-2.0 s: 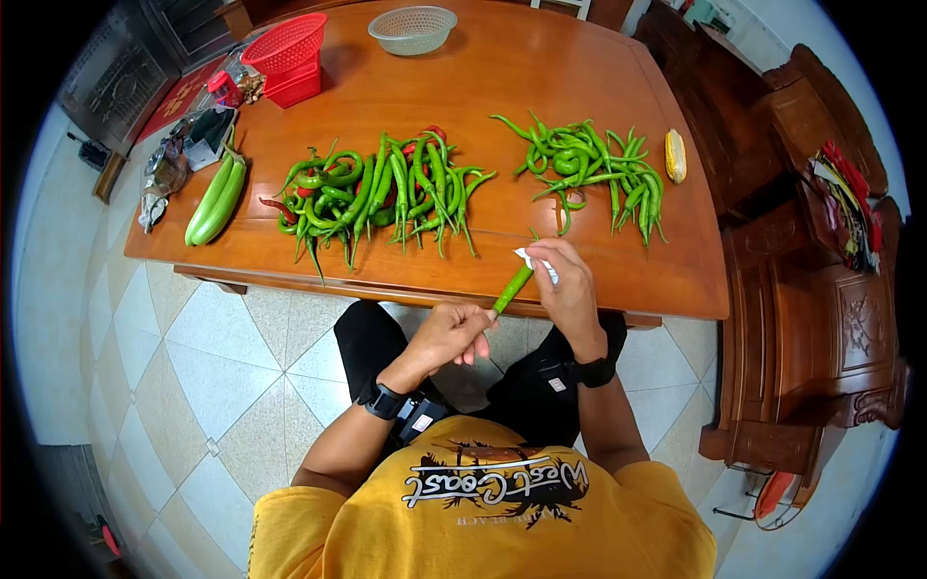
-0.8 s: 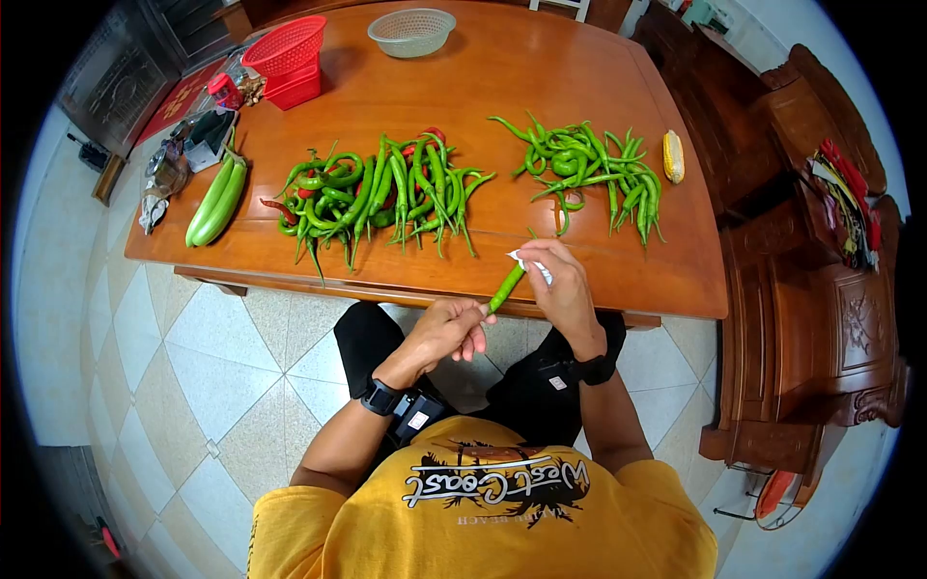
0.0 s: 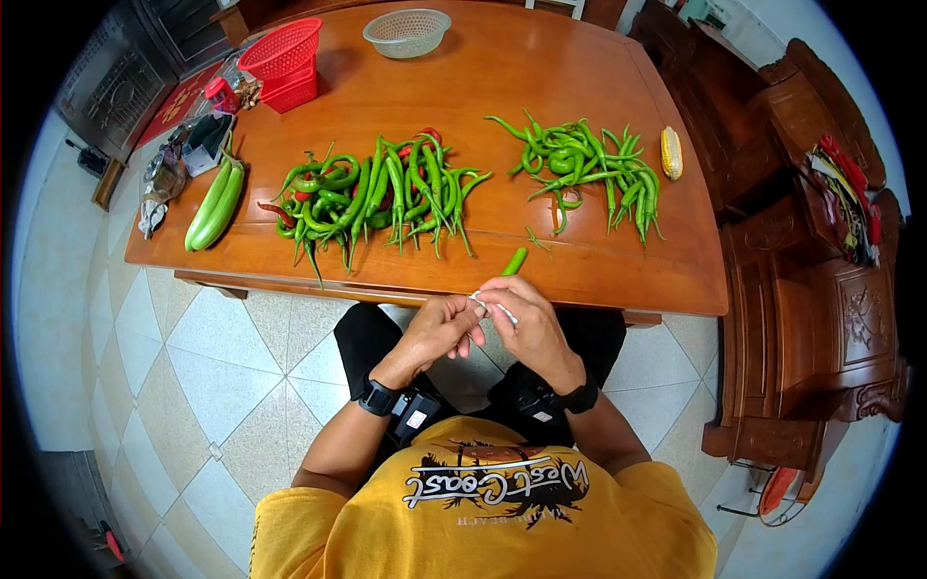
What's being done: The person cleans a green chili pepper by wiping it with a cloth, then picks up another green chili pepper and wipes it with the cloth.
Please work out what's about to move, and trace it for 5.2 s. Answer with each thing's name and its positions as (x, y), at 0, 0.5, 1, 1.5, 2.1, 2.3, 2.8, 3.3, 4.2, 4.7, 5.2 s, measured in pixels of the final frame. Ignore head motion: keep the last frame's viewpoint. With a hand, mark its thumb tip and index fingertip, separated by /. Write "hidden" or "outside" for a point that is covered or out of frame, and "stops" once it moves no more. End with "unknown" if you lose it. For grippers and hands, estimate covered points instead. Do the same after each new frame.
small white cloth: (494, 307) (524, 263) (498, 295) (499, 293) (500, 291) (487, 311) (519, 268) (513, 274) (497, 296) (518, 278) (518, 281)
right hand: (492, 308)/(483, 297) (524, 259)/(514, 250) (495, 296)/(487, 287) unknown

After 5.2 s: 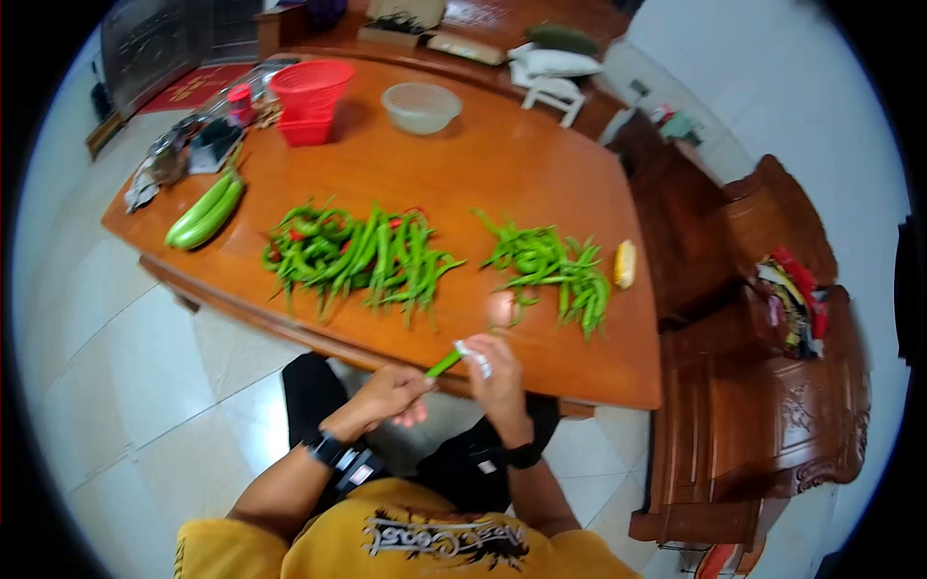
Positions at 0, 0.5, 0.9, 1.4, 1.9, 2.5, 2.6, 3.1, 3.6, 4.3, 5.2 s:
small white cloth: (475, 359) (448, 374) (471, 356) (451, 373) (463, 360) (471, 350) (469, 352) (448, 371) (469, 352) (463, 352) (454, 367)
right hand: (472, 355)/(470, 342) (445, 375)/(439, 360) (465, 355)/(461, 343) (447, 372)/(441, 360) (460, 360)/(456, 348) (468, 349)/(464, 338) (467, 352)/(463, 341) (446, 370)/(439, 360) (466, 350)/(462, 340) (460, 351)/(456, 340) (449, 365)/(444, 355)

